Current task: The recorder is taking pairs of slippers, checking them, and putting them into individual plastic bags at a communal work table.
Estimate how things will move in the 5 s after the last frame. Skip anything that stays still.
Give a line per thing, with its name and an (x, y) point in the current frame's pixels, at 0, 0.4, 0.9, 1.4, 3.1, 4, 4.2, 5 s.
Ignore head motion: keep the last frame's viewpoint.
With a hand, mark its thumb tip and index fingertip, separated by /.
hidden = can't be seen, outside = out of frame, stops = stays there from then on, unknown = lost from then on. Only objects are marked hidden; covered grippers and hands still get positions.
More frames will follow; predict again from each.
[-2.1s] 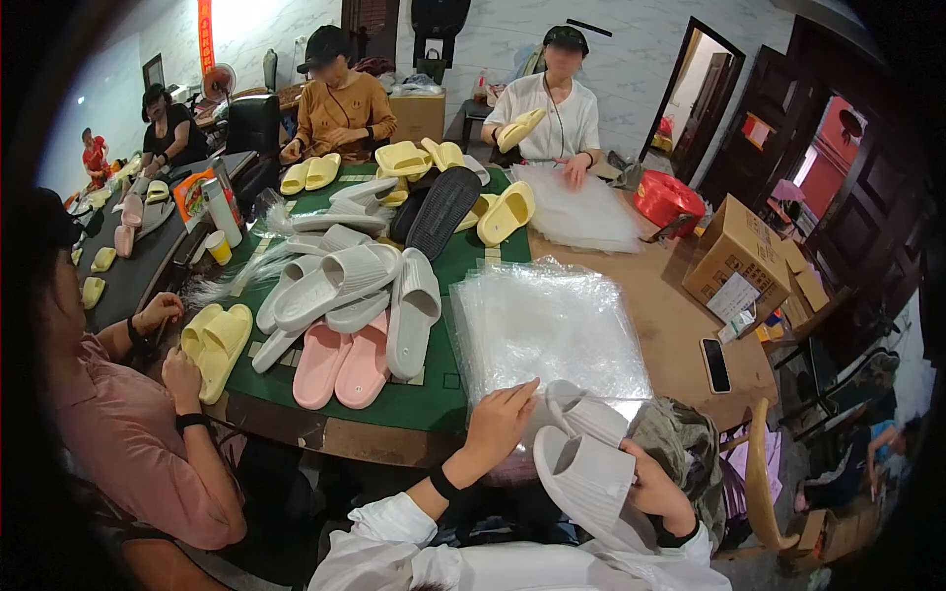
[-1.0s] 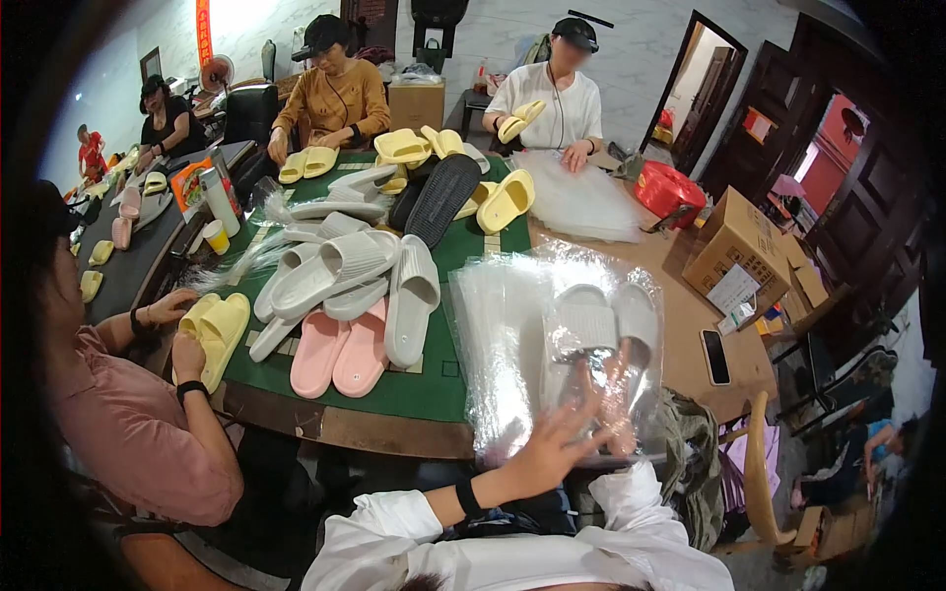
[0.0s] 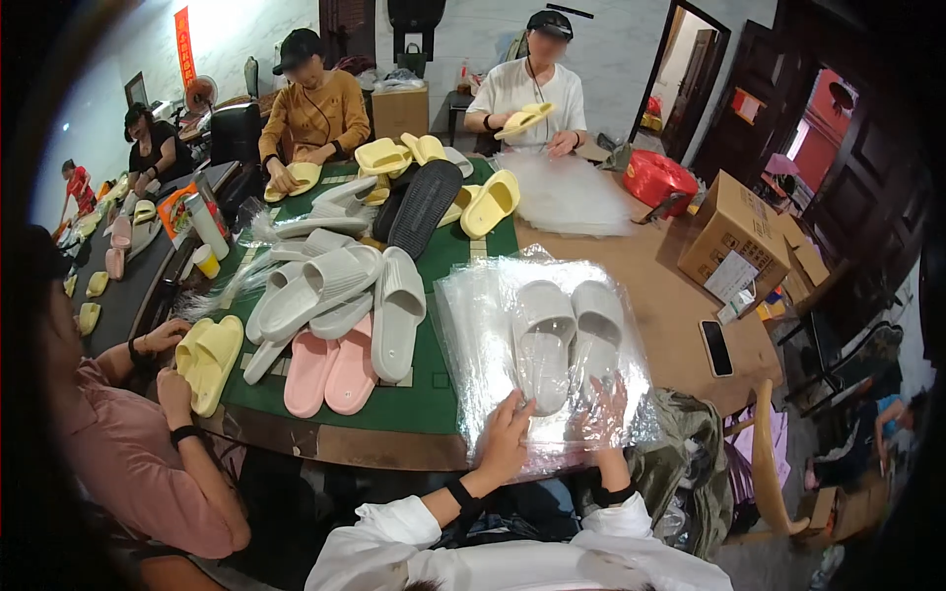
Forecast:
pair of gray slippers: (569, 343) (567, 337) (574, 332) (568, 326) (655, 310) stops
clear plastic bag: (573, 358) (571, 355) (576, 354) (572, 349) (658, 319) stops
stack of clear plastic bags: (510, 358) (510, 358) (510, 358) (510, 358) (538, 355) (535, 353) (526, 352) (522, 350)
left hand: (518, 439)/(534, 401) (520, 435)/(537, 399) (520, 434)/(540, 401) (526, 427)/(541, 401) (547, 450)/(553, 420) (518, 459)/(551, 423) (507, 453)/(541, 414) (471, 393)/(459, 355)
right hand: (578, 412)/(592, 379) (550, 418)/(556, 414) (580, 415)/(585, 399) (538, 451)/(539, 445) (690, 356)/(666, 352) (610, 382)/(651, 367) (600, 384)/(642, 367) (597, 381)/(606, 367)

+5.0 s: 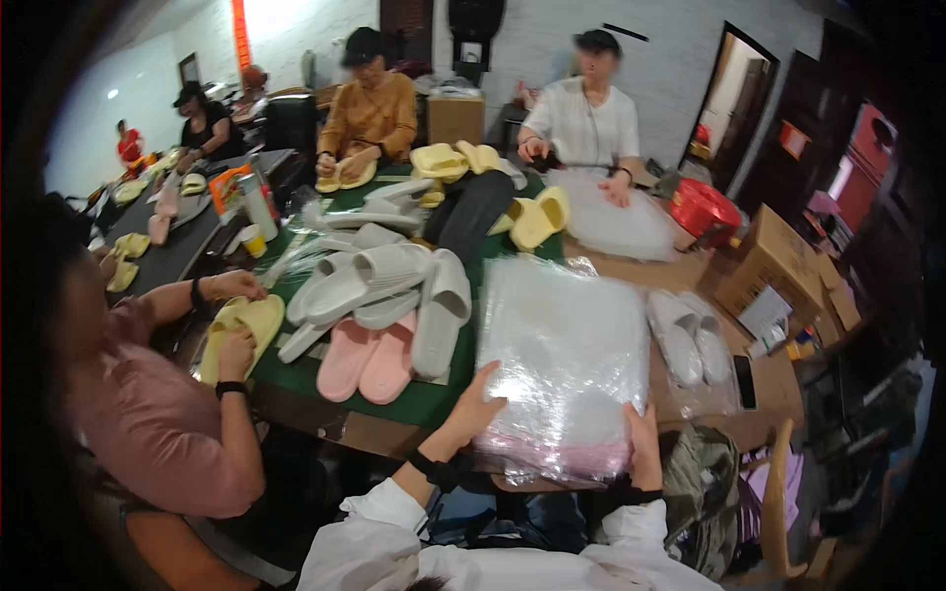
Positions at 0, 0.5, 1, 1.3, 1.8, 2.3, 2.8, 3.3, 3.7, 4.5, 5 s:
pair of gray slippers: (404, 297) (404, 297) (404, 297) (404, 297) (414, 290) (408, 284) (555, 340) (555, 367) stops
left hand: (507, 402)/(500, 364) (506, 402)/(502, 362) (499, 375)/(481, 337) (447, 337)/(436, 307) (452, 347)/(446, 318) (427, 306)/(434, 285) (558, 369)/(570, 358) (530, 395)/(547, 378) (525, 412)/(541, 386) (530, 415)/(534, 390) (531, 421)/(535, 398)
right hand: (629, 406)/(639, 394) (639, 407)/(668, 386) (514, 445)/(527, 409) stops

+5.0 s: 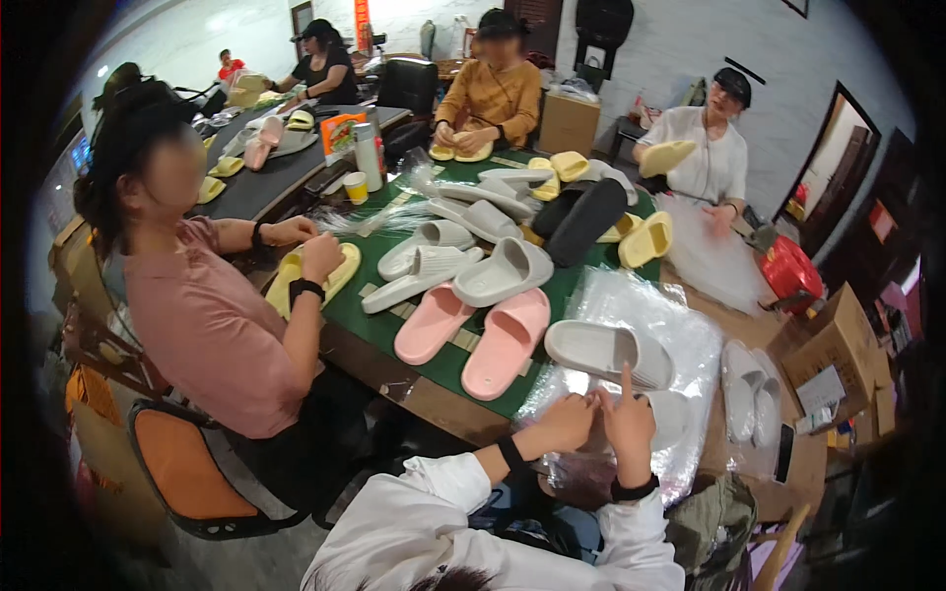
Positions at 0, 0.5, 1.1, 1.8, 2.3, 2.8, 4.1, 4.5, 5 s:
pair of gray slippers: (624, 384) (647, 392) (663, 416) (645, 451) (629, 495) (624, 494) (657, 432) (661, 405) (650, 414)
clear plastic bag: hidden hidden hidden (625, 384) (634, 382) (625, 386) (651, 401) (658, 395) (647, 399)
left hand: (583, 429)/(592, 407) (587, 426)/(591, 415) (583, 443)/(597, 421) (595, 445)/(596, 399) (596, 433)/(606, 413) (595, 424)/(610, 402) (631, 463)/(659, 436) (629, 473)/(657, 447) (619, 454)/(635, 425)
right hand: (600, 394)/(627, 367) (637, 383)/(655, 388) (661, 402)/(666, 403) (651, 483)/(654, 452) (640, 546)/(632, 514) (645, 537)/(633, 512) (639, 460)/(654, 447) (643, 427)/(658, 403) (638, 479)/(662, 444)

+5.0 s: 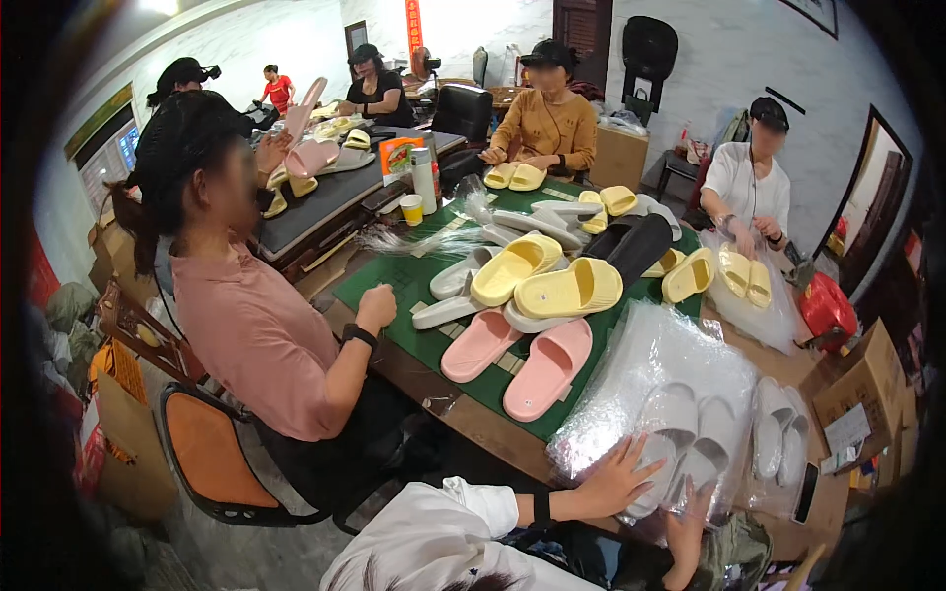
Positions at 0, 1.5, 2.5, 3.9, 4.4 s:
pair of gray slippers: (681, 448) (688, 426) (685, 421) (690, 406) (691, 400)
left hand: (647, 485)/(666, 457) (631, 474)/(647, 445) stops
right hand: (663, 512)/(690, 479) (647, 494)/(650, 495) (631, 497)/(634, 481) (661, 492)/(667, 477) (659, 490)/(681, 469)

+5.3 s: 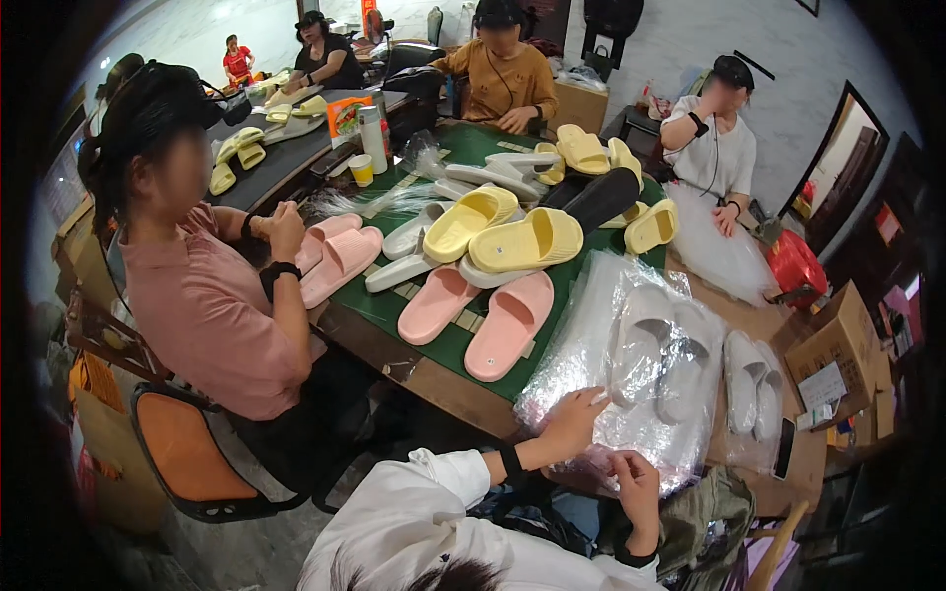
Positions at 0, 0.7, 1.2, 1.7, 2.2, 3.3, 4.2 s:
pair of gray slippers: (662, 353) (675, 364) (689, 380) (774, 348) (767, 335) stops
clear plastic bag: (655, 380) (674, 378) (692, 393) (771, 363) (770, 339) stops
pair of yellow slippers: (503, 233) (503, 233) (503, 233) (503, 233) (503, 233) (504, 231) (514, 218)
left hand: (585, 421)/(608, 397) (591, 444)/(634, 417) (603, 431)/(613, 415) (591, 421)/(598, 410) (593, 421)/(601, 413) (526, 235)/(515, 211) (540, 237)/(534, 217)
right hand: (615, 457)/(609, 459) (678, 448)/(639, 421) (672, 443)/(675, 433) (778, 397)/(774, 389) (650, 415)/(648, 406) (595, 426)/(620, 404) (589, 424)/(615, 402)

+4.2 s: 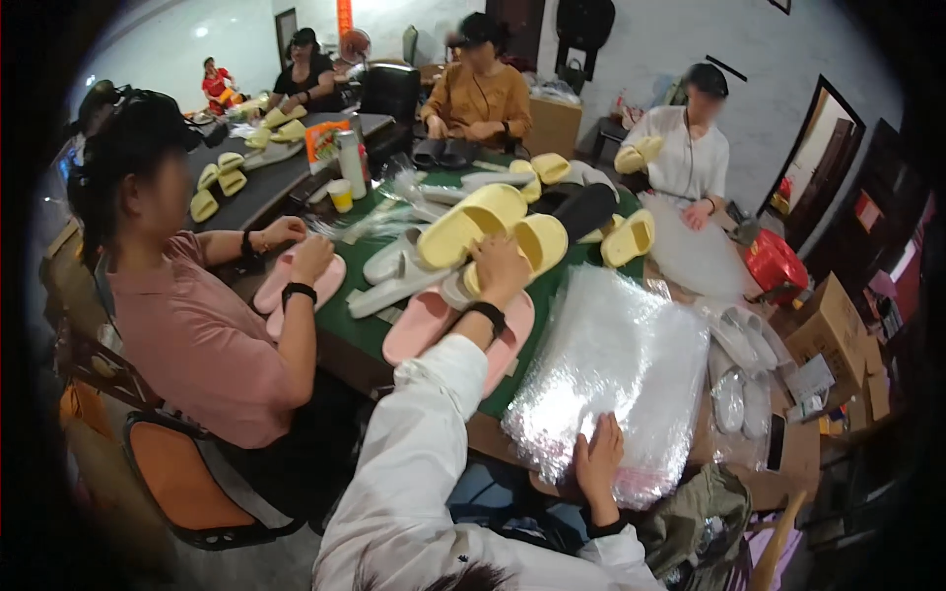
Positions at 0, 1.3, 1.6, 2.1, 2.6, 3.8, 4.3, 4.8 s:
pair of yellow slippers: (495, 238) (634, 398) stops
left hand: (521, 255)/(514, 236) outside outside outside outside outside outside outside

